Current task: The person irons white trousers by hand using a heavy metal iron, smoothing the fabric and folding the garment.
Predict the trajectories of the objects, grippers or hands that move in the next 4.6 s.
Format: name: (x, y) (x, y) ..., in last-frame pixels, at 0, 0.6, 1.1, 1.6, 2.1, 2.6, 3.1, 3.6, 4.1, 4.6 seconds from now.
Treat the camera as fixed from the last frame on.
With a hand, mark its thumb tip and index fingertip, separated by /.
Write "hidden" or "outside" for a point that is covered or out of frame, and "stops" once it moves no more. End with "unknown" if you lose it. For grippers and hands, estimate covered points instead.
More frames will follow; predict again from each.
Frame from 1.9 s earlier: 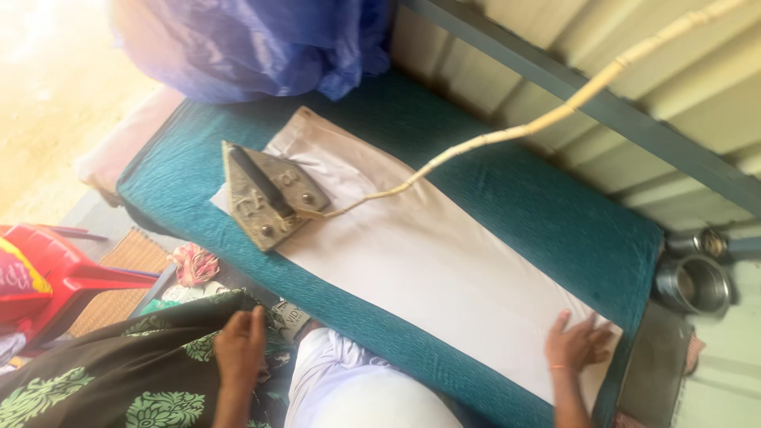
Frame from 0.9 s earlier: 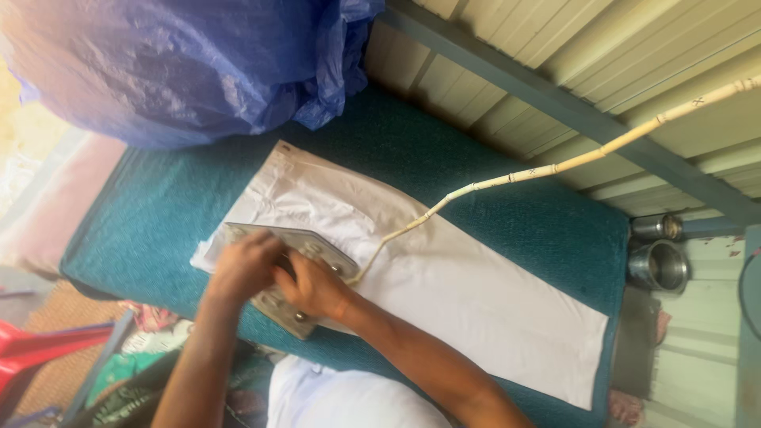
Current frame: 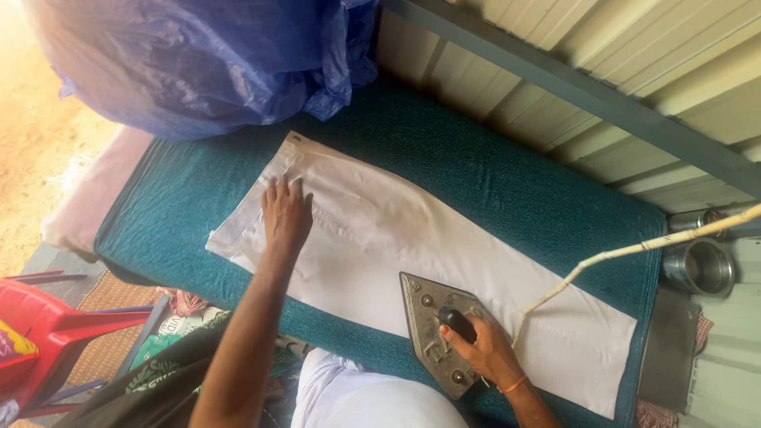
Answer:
heavy metal iron: (449, 331) (416, 283) (388, 249) (395, 233) (389, 220) (386, 212) (380, 205) (379, 196) (368, 187) (345, 183)
white trousers: (410, 259) (410, 259) (410, 259) (410, 259) (404, 281) (396, 283) stops
left hand: (315, 202)/(307, 183) (329, 196)/(336, 193) (333, 195)/(336, 196) (336, 194)/(341, 193) (293, 139)/(283, 141) stops
right hand: (442, 331)/(453, 331) (408, 286)/(420, 283) (374, 252)/(388, 251) (390, 229)/(403, 238) (381, 214)/(398, 221) (377, 212)/(393, 218) (376, 212)/(391, 220) (376, 190)/(393, 212) (368, 177)/(384, 201) (343, 178)/(366, 195)

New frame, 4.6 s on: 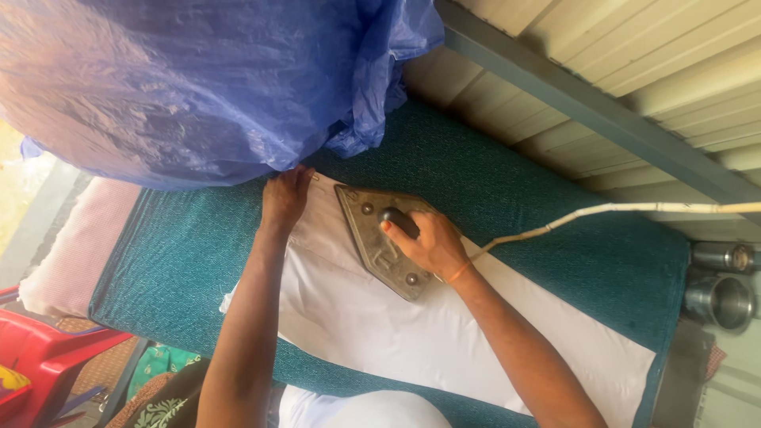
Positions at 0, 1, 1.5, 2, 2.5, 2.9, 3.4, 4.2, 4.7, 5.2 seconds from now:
heavy metal iron: (389, 235) (365, 231) (347, 246) (334, 233) (397, 255) (397, 255) (397, 255) (371, 225) (458, 277) (448, 242)
white trousers: (428, 314) (423, 300) (424, 306) (415, 305) (432, 308) stops
left hand: (310, 170)/(304, 175) (303, 209)/(290, 208) (285, 221)/(276, 228) (276, 224)/(275, 224) (327, 309)/(327, 308) (488, 333)/(474, 300) (352, 308)/(326, 294) (357, 202)/(360, 187) (458, 253)/(457, 233) (411, 324)/(370, 301)
right hand: (385, 229)/(405, 241) (362, 216)/(377, 206) (342, 229)/(358, 214) (319, 226)/(341, 204) (496, 310)/(508, 283) (629, 338)/(646, 319) (590, 326)/(606, 311) (355, 207)/(357, 198) (461, 248)/(457, 229) (444, 208)/(446, 210)

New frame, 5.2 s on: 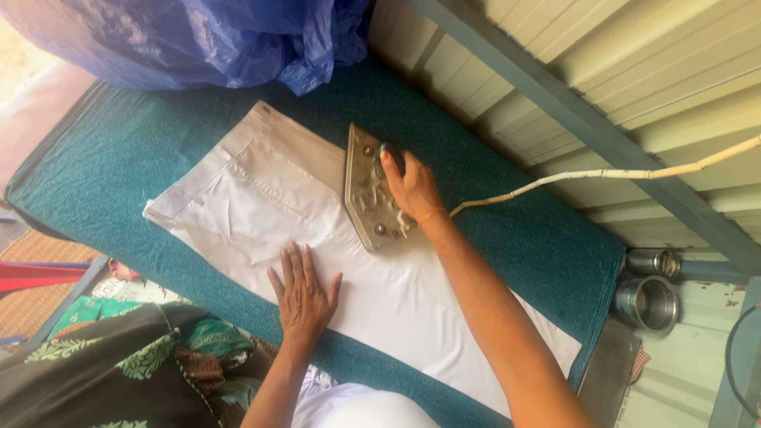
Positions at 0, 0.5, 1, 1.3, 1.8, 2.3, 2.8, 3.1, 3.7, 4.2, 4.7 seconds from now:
heavy metal iron: (379, 188) (384, 189) (446, 324) (458, 311) (476, 202) (485, 178) stops
white trousers: (354, 262) (354, 262) (354, 262) (354, 262) (354, 262) (354, 262) (354, 262) (383, 270) (439, 230) (410, 238) (371, 271)
left hand: (339, 275)/(301, 246) (338, 272)/(303, 242) (330, 270)/(298, 241) (331, 267)/(306, 242) (332, 269)/(311, 244) (326, 272)/(307, 255) (328, 286)/(328, 288) (294, 137)/(302, 126) (256, 91)/(268, 78) (232, 180)/(245, 162) (183, 235)/(190, 220)
right hand: (384, 158)/(391, 168) (385, 149)/(390, 164) (440, 322)/(444, 315) (454, 296)/(469, 297) (475, 200)/(504, 184) (549, 333)/(567, 319) (570, 355)/(585, 343) (591, 411)/(593, 412) outside outside/(637, 424) (535, 402)/(539, 393)

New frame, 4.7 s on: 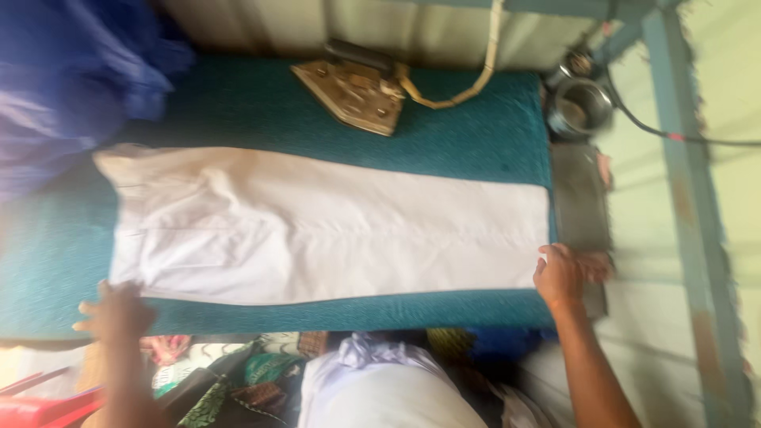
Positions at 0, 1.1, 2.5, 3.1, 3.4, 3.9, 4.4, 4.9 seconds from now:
left hand: (138, 285)/(139, 271) (350, 236)/(335, 206) (322, 393)/(311, 395) (341, 412)/(333, 410) (317, 424)/(308, 419) (126, 310)/(131, 314) (163, 263)/(152, 247) (204, 266)/(210, 264)
right hand: (531, 260)/(532, 251) (378, 256)/(386, 226) (553, 94)/(566, 94) (390, 160)/(395, 185) (356, 206)/(373, 243) (267, 267)/(251, 255) (245, 279)/(234, 245) (227, 268)/(229, 262)

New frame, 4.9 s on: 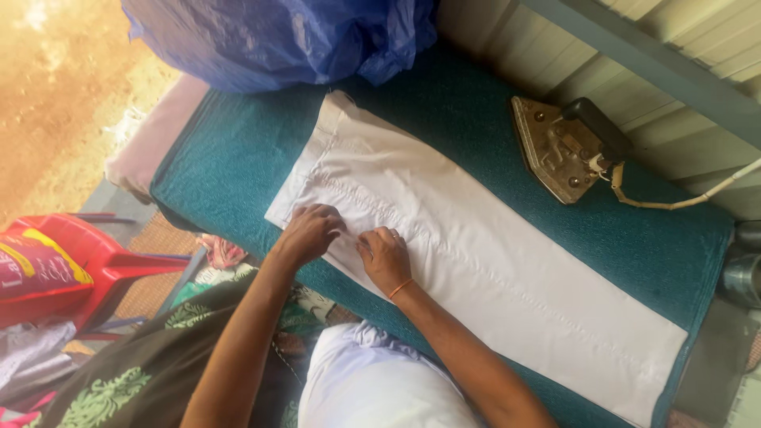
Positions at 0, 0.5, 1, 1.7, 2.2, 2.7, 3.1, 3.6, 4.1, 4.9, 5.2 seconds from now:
heavy metal iron: (564, 147) (564, 147) (564, 147) (564, 147) (564, 147) (539, 153) (525, 225) (532, 351) (465, 320) (366, 269) (387, 269)
white trousers: (459, 252) (459, 250) (447, 248) (447, 248) (447, 248) (447, 248) (447, 248) (447, 248) (447, 248) (411, 238) (415, 243)
left hand: (338, 231)/(342, 231) (336, 224)/(336, 228) (381, 247)/(380, 228) (451, 276)/(440, 239) (470, 259)/(462, 233) (553, 123)/(562, 108) (557, 206)/(561, 206) (427, 321)/(419, 322) (266, 233)/(272, 236) (263, 214)/(255, 200) (316, 223)/(324, 222)
right hand: (359, 245)/(362, 240) (357, 242)/(361, 240) (379, 261)/(384, 245) (502, 313)/(531, 296) (621, 310)/(654, 305) (574, 123)/(567, 114) (557, 214)/(550, 227) (527, 359)/(534, 347) (457, 327)/(471, 316) (356, 273)/(372, 267) (377, 267)/(393, 268)

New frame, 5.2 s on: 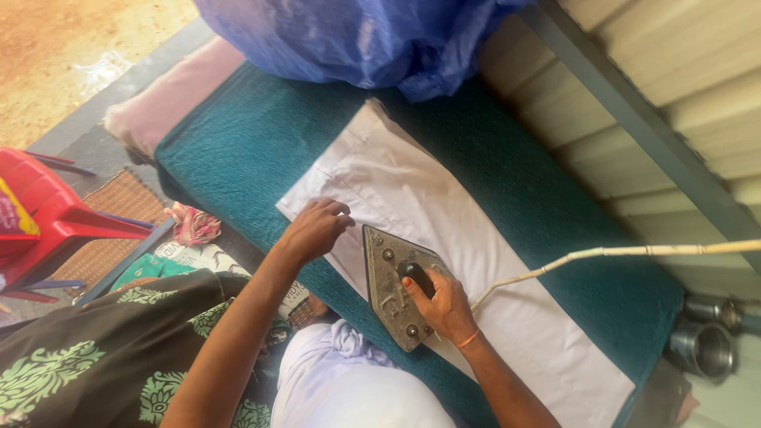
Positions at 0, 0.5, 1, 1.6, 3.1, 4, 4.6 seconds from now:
heavy metal iron: (405, 283) (418, 292) (420, 292) (391, 271) (385, 274) (361, 246) (350, 225)
white trousers: (442, 264) (457, 273) (455, 275) (456, 274) (463, 271) (448, 262) (472, 292)
left hand: (343, 224)/(351, 224) (349, 227)/(347, 230) (343, 220)/(338, 225) (287, 198)/(267, 189) (306, 221)/(306, 217) (293, 204)/(284, 202) (288, 207)/(287, 205)
right hand: (404, 280)/(413, 283) (417, 288)/(428, 294) (416, 283)/(426, 290) (384, 260)/(401, 271) (381, 265)/(391, 258) (349, 234)/(366, 239) (346, 217)/(361, 216)

